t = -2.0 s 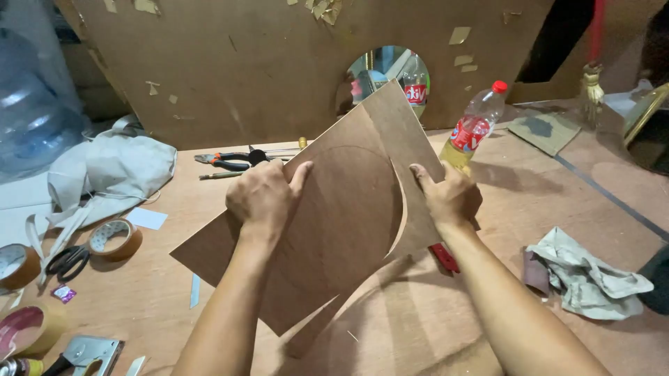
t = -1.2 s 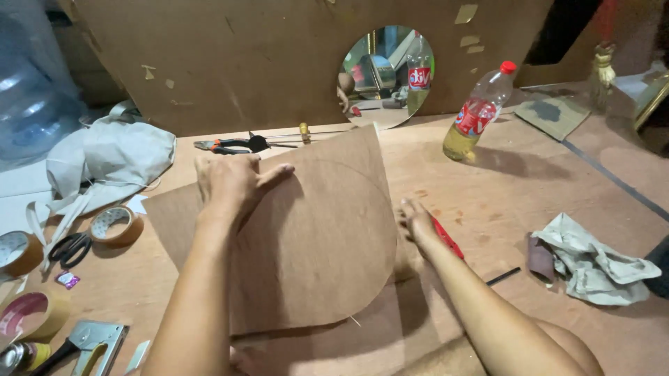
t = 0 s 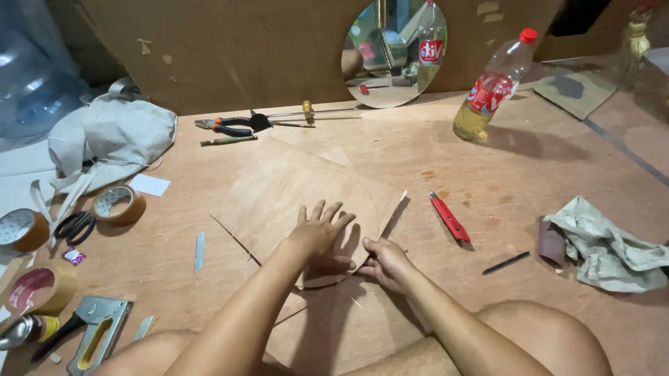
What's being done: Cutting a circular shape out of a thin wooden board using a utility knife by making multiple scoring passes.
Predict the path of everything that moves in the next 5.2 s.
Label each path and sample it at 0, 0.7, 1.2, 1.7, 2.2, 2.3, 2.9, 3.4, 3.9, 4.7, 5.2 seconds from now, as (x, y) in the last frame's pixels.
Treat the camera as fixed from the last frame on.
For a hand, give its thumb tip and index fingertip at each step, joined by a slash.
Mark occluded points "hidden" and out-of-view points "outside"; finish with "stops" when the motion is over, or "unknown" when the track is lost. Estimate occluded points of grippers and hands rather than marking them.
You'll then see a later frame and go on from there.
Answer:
thin plywood board with drawn circle: (305, 204) (299, 208) (288, 206) (281, 209) stops
red utility knife: (450, 217) (434, 203) (364, 192) (342, 181) (355, 194) (358, 197) (364, 207) (360, 207) (366, 216) stops
left hand: (352, 267)/(352, 218) (352, 267)/(344, 224) (356, 269)/(345, 229) (352, 269)/(347, 225) (351, 268)/(345, 225) (353, 267)/(346, 225) (353, 268)/(346, 225) (356, 265)/(346, 223) (356, 265)/(347, 224) (359, 261)/(347, 221) (362, 253)/(346, 216)
right hand: (366, 239)/(363, 237) (434, 201)/(427, 207) (364, 200)/(365, 204) (350, 192)/(357, 193) (360, 205)/(370, 207) (363, 208)/(373, 210) (370, 217)/(378, 220) (368, 216)/(377, 218) (370, 225)/(382, 227) (366, 227)/(380, 225) (372, 231)/(382, 228)

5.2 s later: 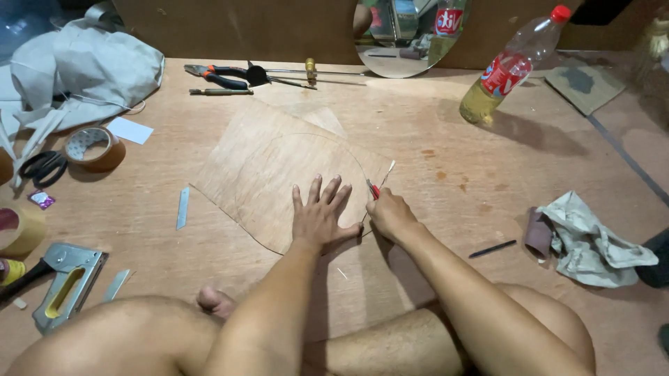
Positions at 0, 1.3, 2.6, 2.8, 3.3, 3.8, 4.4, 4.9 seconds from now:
thin plywood board with drawn circle: (284, 173) (287, 182) (287, 181) (285, 183) (286, 178) (304, 183) (317, 170) (317, 158)
red utility knife: (375, 192) (375, 193) (377, 216) (391, 215) (402, 182) (410, 182) (415, 198) (418, 195)
left hand: (361, 226)/(347, 187) (359, 220)/(355, 192) (360, 222)/(356, 194) (360, 224)/(355, 193) (349, 245)/(351, 195) (367, 242)/(389, 222) (353, 237)/(388, 204) (330, 224)/(375, 202)
right hand: (372, 205)/(381, 203) (368, 205)/(380, 206) (367, 229)/(378, 231) (394, 227)/(393, 241) (389, 183)/(393, 182) (400, 168)/(401, 180) (417, 166)/(413, 172) (408, 172)/(410, 178)

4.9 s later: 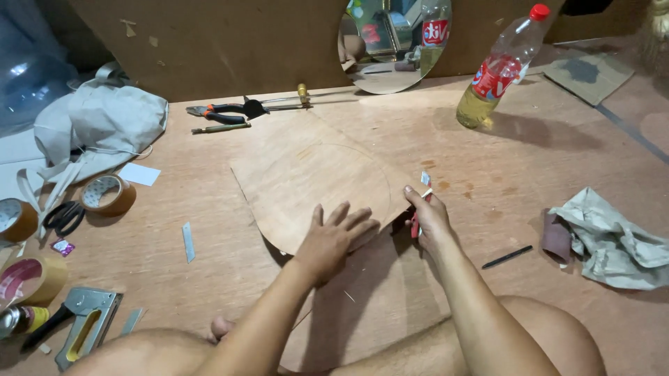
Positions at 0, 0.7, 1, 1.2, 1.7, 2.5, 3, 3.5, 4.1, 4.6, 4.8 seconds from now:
thin plywood board with drawn circle: (314, 183) (293, 189) (291, 192) (292, 193) (291, 194) (291, 194) (284, 195) (285, 191) (286, 196) (279, 201) (278, 201)
red utility knife: (420, 209) (375, 185) (362, 172) (363, 173) (361, 175) (369, 198) (366, 195) (368, 200) (372, 207) (366, 203) (370, 208)
left hand: (331, 248)/(374, 221) (346, 247)/(346, 217) (346, 249)/(344, 217) (346, 250)/(344, 218) (346, 248)/(345, 218) (347, 247)/(344, 219) (350, 243)/(344, 216) (350, 248)/(345, 216) (350, 249)/(347, 220) (353, 240)/(345, 214) (354, 242)/(346, 215)
right hand: (406, 187)/(411, 192) (369, 192)/(370, 197) (355, 181)/(366, 183) (358, 181)/(369, 183) (353, 187)/(366, 188) (363, 210)/(375, 212) (361, 206)/(374, 208) (368, 213)/(379, 211) (370, 219)/(380, 220) (363, 216)/(376, 215) (365, 219)/(378, 221)

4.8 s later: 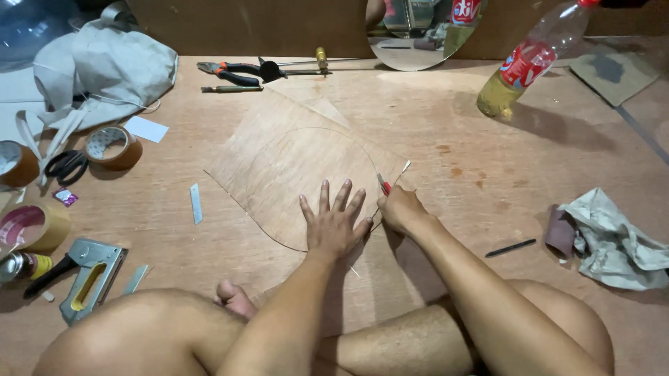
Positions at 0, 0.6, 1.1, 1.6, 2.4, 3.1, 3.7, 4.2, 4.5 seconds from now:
thin plywood board with drawn circle: (296, 171) (300, 172) (297, 175) (296, 175) (334, 155) (357, 154) (352, 158) (355, 157) (346, 160)
red utility knife: (386, 188) (394, 184) (389, 205) (430, 192) (476, 185) (466, 183) (427, 201) (410, 196) (415, 197)
small triangular plywood offcut: hidden hidden hidden hidden (465, 163) (594, 111) stops
left hand: (369, 219)/(362, 192) (372, 227)/(368, 197) (371, 219)/(364, 190) (367, 225)/(367, 196) (341, 234)/(375, 200) (370, 220)/(405, 203) (373, 241)/(378, 192) (346, 222)/(345, 192) (348, 218)/(340, 182)
right hand: (380, 198)/(392, 202) (391, 196)/(400, 196) (381, 217)/(395, 218) (424, 201)/(420, 208) (470, 159)/(477, 168) (471, 153)/(467, 167) (405, 187)/(421, 187) (409, 178)/(400, 202) (425, 167)/(410, 192)

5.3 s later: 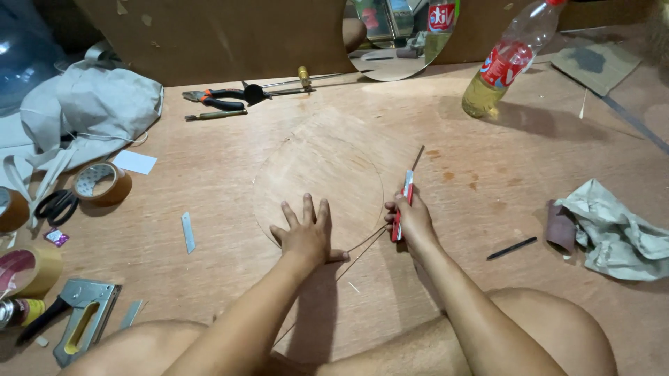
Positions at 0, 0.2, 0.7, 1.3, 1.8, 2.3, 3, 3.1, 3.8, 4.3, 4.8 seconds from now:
thin plywood board with drawn circle: (332, 182) (332, 180) (325, 181) (322, 196) (322, 194) (317, 196) (312, 200) (312, 201) (304, 210) stops
red utility knife: (400, 211) (400, 205) (396, 185) (430, 191) (413, 208) (387, 226) (401, 204) (398, 202) (394, 195) (367, 172) (354, 161)
left hand: (345, 255)/(324, 201) (339, 254)/(324, 198) (312, 247)/(321, 204) (324, 214)/(316, 184) (339, 204)/(328, 180) (336, 205)/(325, 182) (344, 248)/(330, 203) (345, 248)/(327, 209) (335, 259)/(321, 201) (349, 247)/(337, 191) (347, 245)/(337, 191)
right hand: (399, 194)/(401, 190) (395, 195)/(395, 193) (390, 195)/(397, 195) (417, 202)/(421, 208) (396, 215)/(402, 217) (372, 241)/(372, 243) (388, 202)/(392, 198) (386, 200)/(385, 201) (387, 200)/(389, 194) (365, 176)/(367, 185) (347, 168)/(361, 173)

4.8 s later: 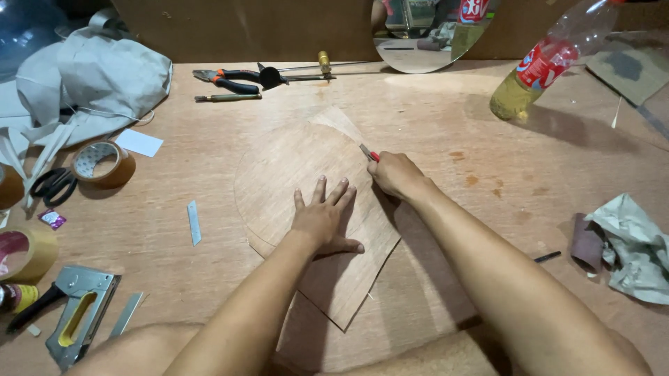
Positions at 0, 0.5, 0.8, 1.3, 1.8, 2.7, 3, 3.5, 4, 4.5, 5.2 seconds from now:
right hand: (366, 164)/(379, 170) (373, 174)/(384, 176) (374, 174)/(383, 178) (365, 166)/(374, 167) (369, 170)/(380, 169) (364, 166)/(378, 166) (366, 169)/(381, 168) (369, 171)/(377, 173) (362, 165)/(376, 166) (366, 172)/(380, 170) (369, 179)/(383, 180)

